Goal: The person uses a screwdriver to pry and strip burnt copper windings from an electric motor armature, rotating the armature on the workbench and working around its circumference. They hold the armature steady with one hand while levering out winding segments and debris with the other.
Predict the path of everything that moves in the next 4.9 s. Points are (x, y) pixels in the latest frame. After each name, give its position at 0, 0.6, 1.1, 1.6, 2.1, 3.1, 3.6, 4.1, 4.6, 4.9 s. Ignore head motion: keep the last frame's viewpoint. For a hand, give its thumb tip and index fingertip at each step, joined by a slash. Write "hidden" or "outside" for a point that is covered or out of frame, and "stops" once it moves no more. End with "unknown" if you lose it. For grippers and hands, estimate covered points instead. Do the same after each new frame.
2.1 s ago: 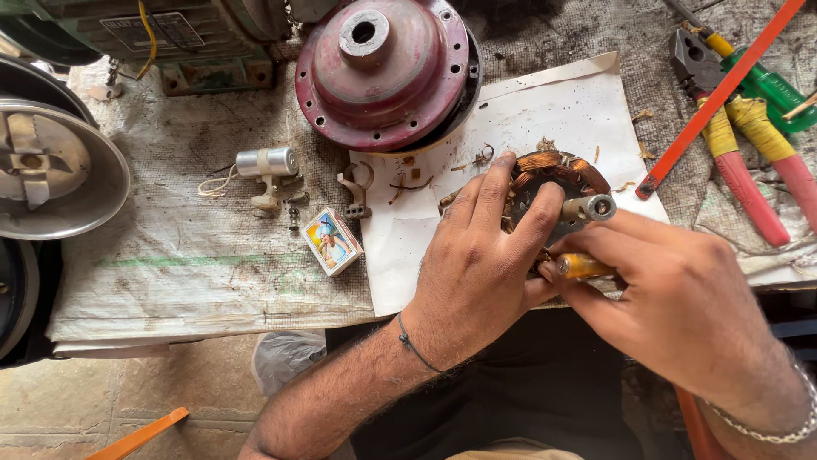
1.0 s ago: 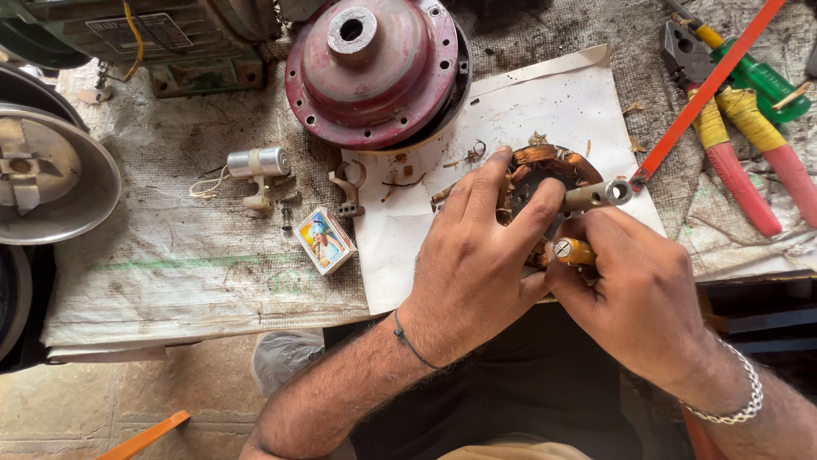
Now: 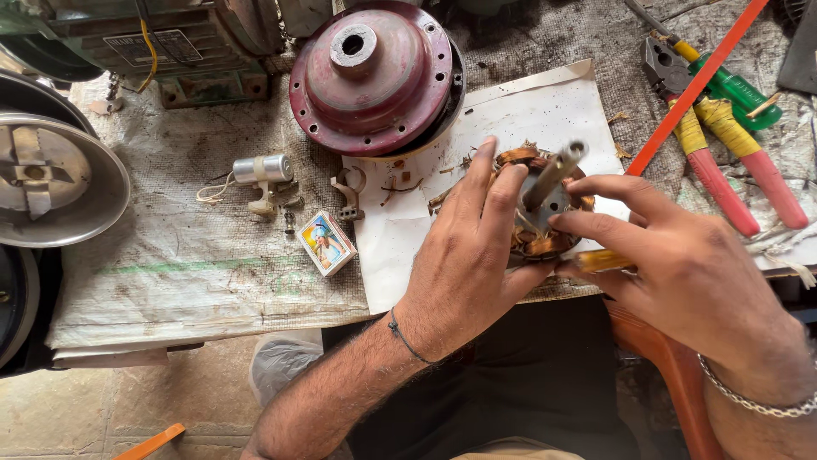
motor armature with copper windings and steel shaft: (535, 204) (542, 218) (543, 230) (543, 229) (552, 232) (564, 229) (565, 228) (567, 229) (560, 237) (557, 233)
amber-handled screwdriver: (597, 262) (654, 269) (659, 279) (663, 284) (677, 274) (710, 314) (714, 304) (704, 309) (724, 237) (738, 256)
left hand: (550, 269)/(517, 161) (569, 265)/(507, 192) (584, 296)/(511, 202) (581, 298)/(524, 198) (580, 302)/(527, 213) (573, 291)/(552, 209) (579, 290)/(555, 209) (580, 286)/(556, 226) (557, 267)/(553, 242) (545, 264)/(557, 231)
right hand: (584, 278)/(568, 220) (611, 238)/(597, 205) (599, 257)/(598, 216) (596, 263)/(597, 218) (611, 260)/(606, 217) (708, 335)/(745, 314) (690, 326)/(739, 292) (651, 323)/(729, 282) (639, 253)/(670, 231) (668, 261)/(659, 223)

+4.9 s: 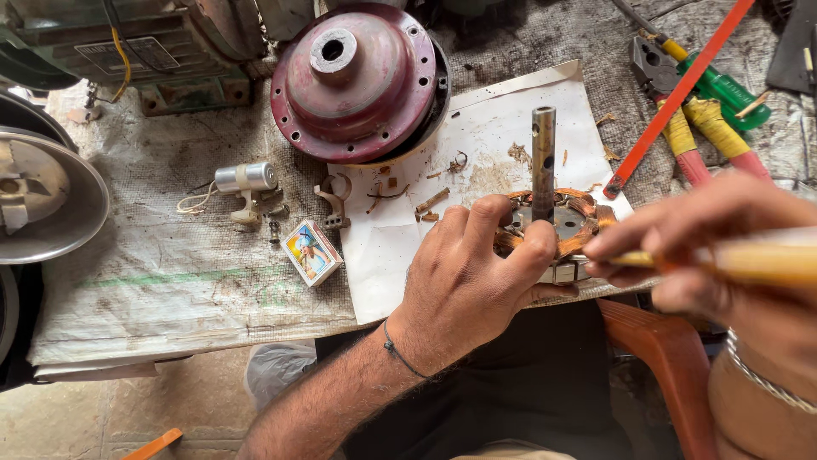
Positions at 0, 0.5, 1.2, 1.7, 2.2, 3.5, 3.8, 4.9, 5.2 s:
motor armature with copper windings and steel shaft: (548, 235) (547, 231) (549, 233) (550, 231) (561, 234) (554, 231) (554, 230) (565, 235) (565, 233)
amber-handled screwdriver: (728, 259) (729, 300) (716, 298) (710, 315) (703, 302) (724, 292) (717, 290) (703, 333) (712, 206)
left hand: (537, 265)/(547, 234) (556, 293)/(536, 225) (563, 294)/(542, 222) (564, 291)/(542, 220) (567, 273)/(554, 236) (567, 289)/(557, 228) (569, 290)/(557, 225) (573, 272)/(557, 244) (567, 263)/(566, 237)
right hand: (658, 264)/(649, 225) (650, 302)/(700, 247) (627, 301)/(670, 252) (623, 303)/(661, 265) (608, 290)/(630, 250) (740, 315)/(725, 269) (692, 300)/(701, 256) (611, 281)/(662, 264) (738, 178)/(715, 206)

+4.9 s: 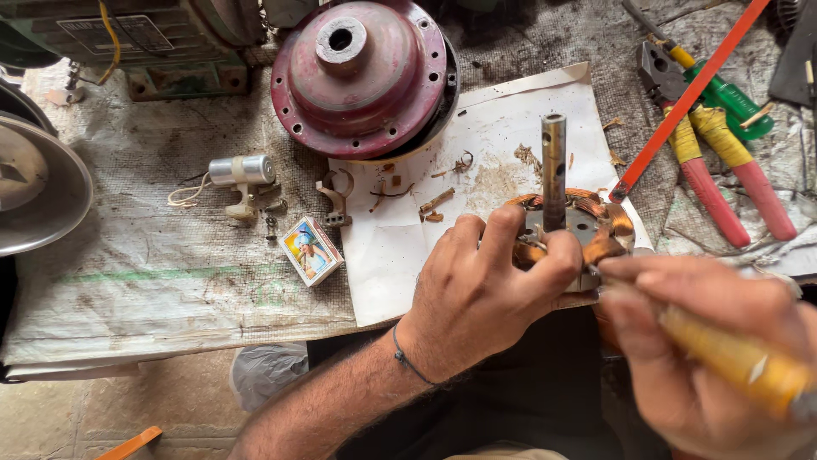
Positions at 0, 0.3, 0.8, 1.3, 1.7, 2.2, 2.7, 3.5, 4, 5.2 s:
motor armature with copper windings and steel shaft: (564, 239) (564, 237) (552, 234) (542, 236) (540, 235) (547, 233) (554, 232) (548, 231) (553, 231) (554, 233)
amber-handled screwdriver: (702, 340) (710, 214) (740, 290) (729, 303) (710, 321) (722, 310) (710, 321) (718, 309) (772, 344) (620, 347)
left hand: (571, 276)/(556, 248) (565, 266)/(566, 240) (554, 287)/(549, 228) (552, 299)/(531, 230) (549, 294)/(528, 225) (550, 289)/(534, 224) (561, 287)/(542, 221) (554, 288)/(538, 224) (556, 289)/(544, 227) (561, 292)/(544, 237)
right hand: (611, 286)/(663, 270) (738, 187)/(712, 214) (727, 290)/(730, 272) (679, 305)/(698, 257) (647, 309)/(678, 272) (675, 304)/(705, 253) (661, 312)/(692, 267) (653, 316)/(648, 283) (708, 334)/(676, 294) (562, 307)/(607, 289)

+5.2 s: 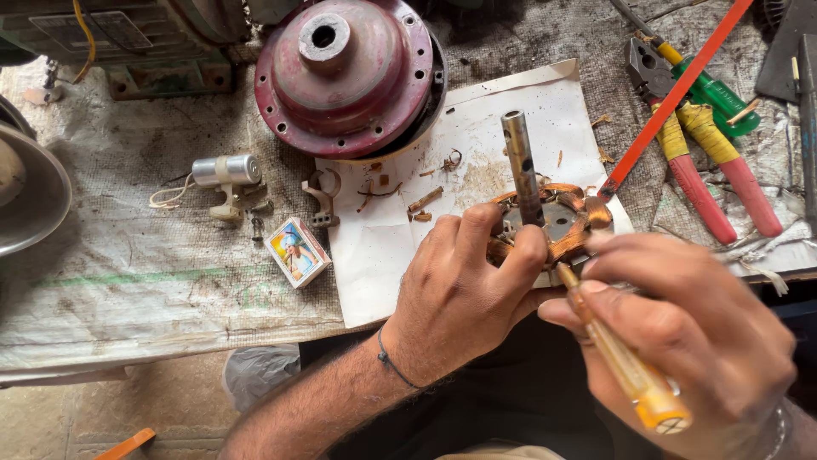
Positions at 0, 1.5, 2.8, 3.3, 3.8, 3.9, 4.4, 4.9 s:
motor armature with copper windings and steel shaft: (545, 231) (531, 230) (527, 234) (529, 237) (529, 234) (529, 234) (526, 234) (522, 233)
amber-handled screwdriver: (610, 345) (694, 321) (700, 336) (692, 344) (711, 328) (698, 332) (695, 326) (689, 330)
left hand: (552, 289)/(534, 235) (538, 286)/(518, 226) (530, 291)/(513, 228) (533, 293)/(520, 238) (533, 293)/(517, 232) (534, 292)/(518, 230) (537, 293)/(515, 229) (527, 288)/(510, 229)
right hand: (553, 305)/(596, 287) (635, 308)/(667, 269) (643, 318)/(657, 277) (620, 322)/(643, 286) (659, 323)/(684, 282) (645, 303)/(647, 263) (637, 313)/(640, 276) (635, 322)/(648, 291)

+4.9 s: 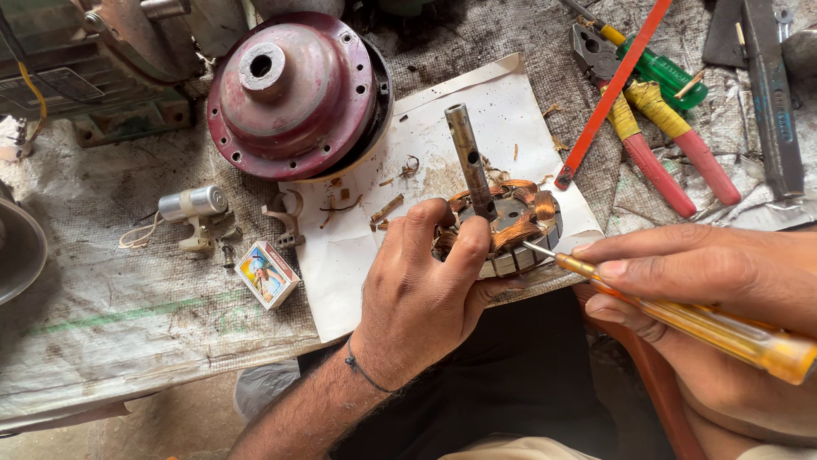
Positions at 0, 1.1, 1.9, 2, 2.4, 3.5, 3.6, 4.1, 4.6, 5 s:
amber-handled screwdriver: (666, 308) (673, 327) (649, 331) (647, 328) (628, 336) (628, 295) (612, 290) (595, 290) (586, 297) (590, 300)
left hand: (510, 282)/(484, 226) (516, 286)/(488, 226) (483, 276)/(468, 204) (483, 276)/(468, 204) (495, 280)/(480, 212) (488, 284)/(481, 240) (501, 288)/(480, 241) (476, 277)/(501, 251) (487, 279)/(494, 252) (490, 273)/(499, 240)
right hand: (616, 305)/(620, 273) (598, 304)/(605, 268) (578, 332)/(589, 282) (580, 324)/(593, 276) (577, 332)/(576, 278) (590, 295)/(600, 266) (583, 295)/(589, 263) (569, 307)/(565, 274) (563, 315)/(561, 285) (569, 317)/(567, 283)

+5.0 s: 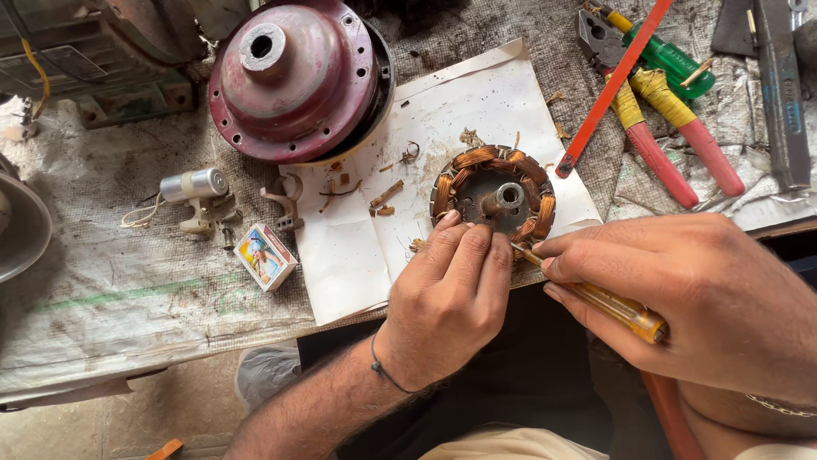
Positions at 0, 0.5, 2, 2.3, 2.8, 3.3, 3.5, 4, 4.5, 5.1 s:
amber-handled screwdriver: (588, 291) (569, 300) (576, 309) (573, 310) (573, 309) (574, 308) (574, 308) (574, 308) (600, 293) (672, 304)
left hand: (490, 263)/(499, 230) (468, 243)/(482, 225) (468, 261)/(472, 226) (478, 269)/(463, 219) (476, 258)/(475, 213) (440, 266)/(478, 224) (442, 264)/(471, 238) (442, 253)/(457, 205) (456, 266)/(486, 226) (494, 265)/(486, 211)
right hand: (567, 308)/(566, 275) (556, 316)/(555, 285) (563, 318)/(562, 290) (559, 319)/(559, 292) (562, 318)/(559, 291) (562, 318)/(562, 292) (561, 317)/(563, 292) (559, 314)/(563, 292) (576, 303)/(580, 276) (633, 287)/(636, 253)

